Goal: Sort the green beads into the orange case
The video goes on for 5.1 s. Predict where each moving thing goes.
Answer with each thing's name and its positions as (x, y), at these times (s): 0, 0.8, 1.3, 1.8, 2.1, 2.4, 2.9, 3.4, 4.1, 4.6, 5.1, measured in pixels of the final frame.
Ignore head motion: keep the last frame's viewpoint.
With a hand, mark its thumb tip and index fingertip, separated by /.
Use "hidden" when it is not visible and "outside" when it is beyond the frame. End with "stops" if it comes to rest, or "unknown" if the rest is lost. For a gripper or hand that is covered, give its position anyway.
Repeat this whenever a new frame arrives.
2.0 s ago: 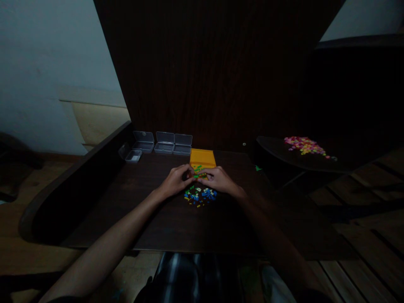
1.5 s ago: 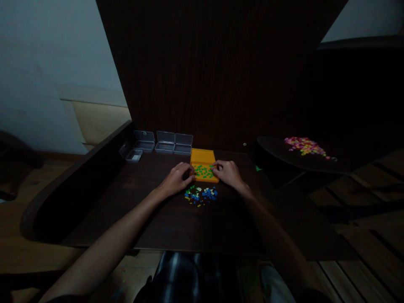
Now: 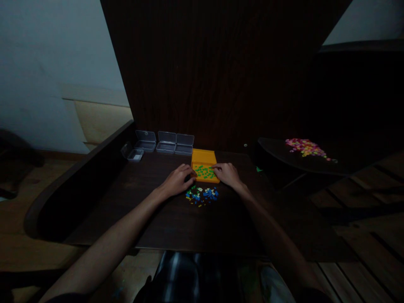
green bead: hidden hidden hidden hidden hidden hidden hidden (195, 185) (196, 186) (212, 168) (214, 171)
left hand: (194, 178)/(196, 178) (193, 176)/(194, 176) (192, 175)/(193, 175) (192, 175)/(193, 175) (192, 175)/(193, 175) (191, 175)/(193, 176) (191, 175)/(192, 176) (189, 188)/(193, 189) stops
right hand: (216, 170)/(212, 169) (212, 167)/(209, 168) (212, 167)/(209, 167) (212, 169)/(209, 169) (212, 168)/(209, 168) (211, 170)/(210, 169) (214, 164)/(212, 166) (200, 185)/(195, 185) (201, 187)/(196, 188) (214, 168)/(211, 169) (216, 169)/(215, 170)

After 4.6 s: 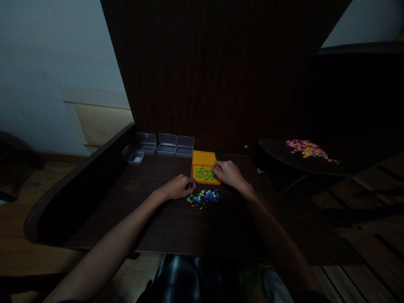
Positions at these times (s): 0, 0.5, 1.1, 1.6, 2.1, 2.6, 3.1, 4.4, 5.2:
green bead: hidden hidden hidden (192, 189) (205, 173) (212, 173) (209, 171) hidden hidden
left hand: (192, 190)/(194, 192) (191, 189)/(195, 190) (191, 190)/(196, 189) (186, 190)/(191, 190) (190, 187)/(192, 189) (192, 184)/(195, 184) (195, 180)/(195, 180) (196, 177)/(196, 177) (191, 178)/(194, 178)
right hand: (214, 170)/(212, 170) (216, 171)/(215, 171) (209, 173)/(205, 173) (196, 189)/(192, 188) (206, 173)/(205, 175) (212, 173)/(210, 174) (210, 170)/(207, 170) (198, 178)/(198, 176) (214, 173)/(212, 172)

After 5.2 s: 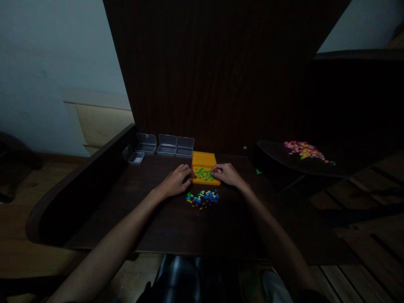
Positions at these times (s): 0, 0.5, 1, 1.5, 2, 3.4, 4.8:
green bead: hidden hidden hidden hidden (199, 191) (214, 171) (206, 173)
left hand: (191, 179)/(194, 178) (192, 182)/(194, 181) (190, 181)/(194, 182) (186, 192)/(191, 192) (190, 193)/(197, 195) (199, 184)/(199, 187) (198, 180)/(197, 182)
right hand: (213, 174)/(212, 173) (214, 173)/(211, 173) (217, 174)/(211, 174) (203, 191)/(198, 193) (205, 193)/(199, 195) (216, 171)/(212, 171) (207, 174)/(205, 174)

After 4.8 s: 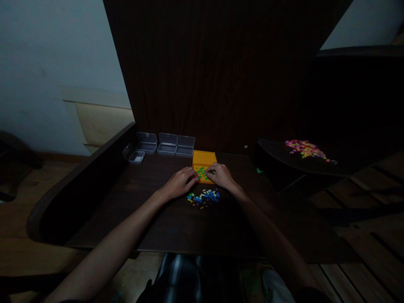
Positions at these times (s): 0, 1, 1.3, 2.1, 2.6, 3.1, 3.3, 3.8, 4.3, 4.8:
green bead: hidden hidden hidden hidden (196, 192) (197, 190) (203, 180) (204, 176) (206, 174) hidden
left hand: (198, 179)/(198, 181) (198, 188)/(201, 191) (196, 194)/(199, 197) (192, 192)/(200, 197) (184, 192)/(191, 194) (185, 191)/(192, 190) (185, 191)/(191, 191) (185, 190)/(190, 191) (184, 190)/(191, 190) (186, 194)/(186, 194)
right hand: (207, 173)/(206, 173) (210, 181)/(204, 183) (206, 194)/(201, 194) (205, 198)/(200, 198) (200, 194)/(197, 194) (201, 192)/(198, 193) (204, 182)/(203, 183) (205, 177)/(204, 178) (208, 176)/(205, 177) (197, 190)/(190, 191)

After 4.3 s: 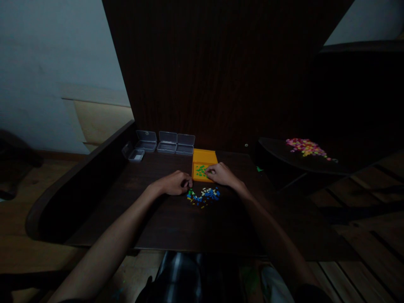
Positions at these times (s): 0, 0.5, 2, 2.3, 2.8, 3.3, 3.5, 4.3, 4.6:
green bead: hidden (191, 187) (216, 170) (216, 172) hidden hidden hidden hidden hidden
left hand: (185, 189)/(191, 189) (186, 193)/(186, 192) (193, 174)/(193, 174) (196, 174)/(196, 175) (195, 175)/(196, 175) (193, 172)/(195, 173) (189, 174)/(193, 175) (190, 190)/(193, 192) (192, 184)/(194, 186)
right hand: (209, 174)/(205, 175) (198, 189)/(191, 189) (218, 172)/(216, 173) (218, 174)/(216, 173) (219, 166)/(216, 167) (207, 174)/(201, 174) (203, 177)/(197, 178) (198, 195)/(194, 194) (198, 194)/(194, 195)

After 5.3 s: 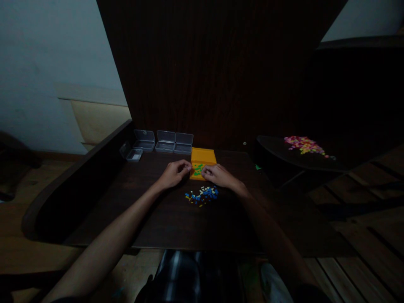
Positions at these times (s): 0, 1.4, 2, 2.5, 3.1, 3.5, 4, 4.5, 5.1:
left hand: (191, 168)/(192, 169) (190, 169)/(192, 167) (191, 170)/(193, 168) (192, 171)/(193, 166) (193, 173)/(193, 167) (189, 172)/(192, 170) (190, 173)/(193, 173) (184, 191)/(189, 193) (185, 197)/(191, 197)
right hand: (204, 175)/(203, 177) (203, 173)/(200, 173) (202, 173)/(200, 173) (196, 170)/(194, 168) (197, 172)/(195, 172) (203, 174)/(200, 173) (205, 174)/(200, 172) (198, 191)/(194, 192) (200, 194)/(191, 197)

